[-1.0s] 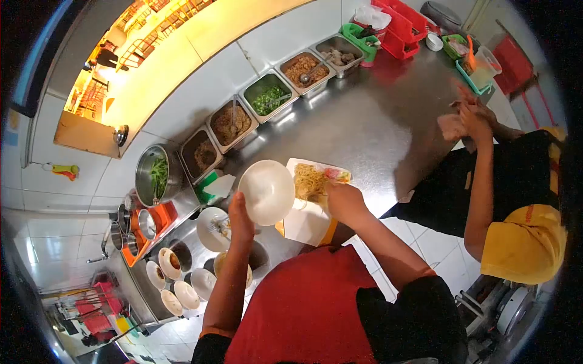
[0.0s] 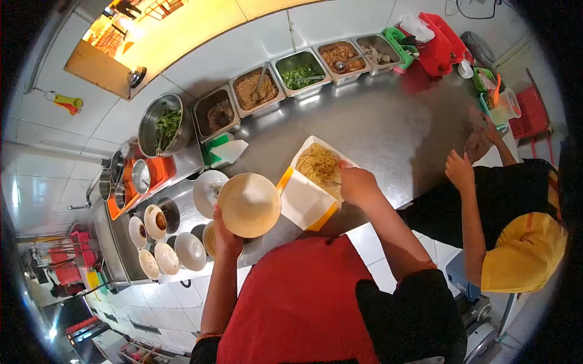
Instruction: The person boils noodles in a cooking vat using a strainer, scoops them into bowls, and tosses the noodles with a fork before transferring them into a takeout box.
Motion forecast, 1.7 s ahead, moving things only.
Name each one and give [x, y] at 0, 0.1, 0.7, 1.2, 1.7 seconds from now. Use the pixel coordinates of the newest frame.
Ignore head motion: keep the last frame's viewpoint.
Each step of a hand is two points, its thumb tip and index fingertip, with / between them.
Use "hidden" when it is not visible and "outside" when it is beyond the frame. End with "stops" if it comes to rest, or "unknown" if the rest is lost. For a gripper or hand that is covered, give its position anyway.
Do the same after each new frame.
cream round bowl: [249, 205] [247, 206] [239, 213] [232, 218] [168, 228]
metal fork: [335, 183] [333, 184] [320, 188] [331, 181] [290, 184]
right hand: [348, 181]/[348, 178] [342, 180]/[342, 177] [339, 192]/[340, 189] [344, 184]/[344, 177] [306, 186]/[308, 182]

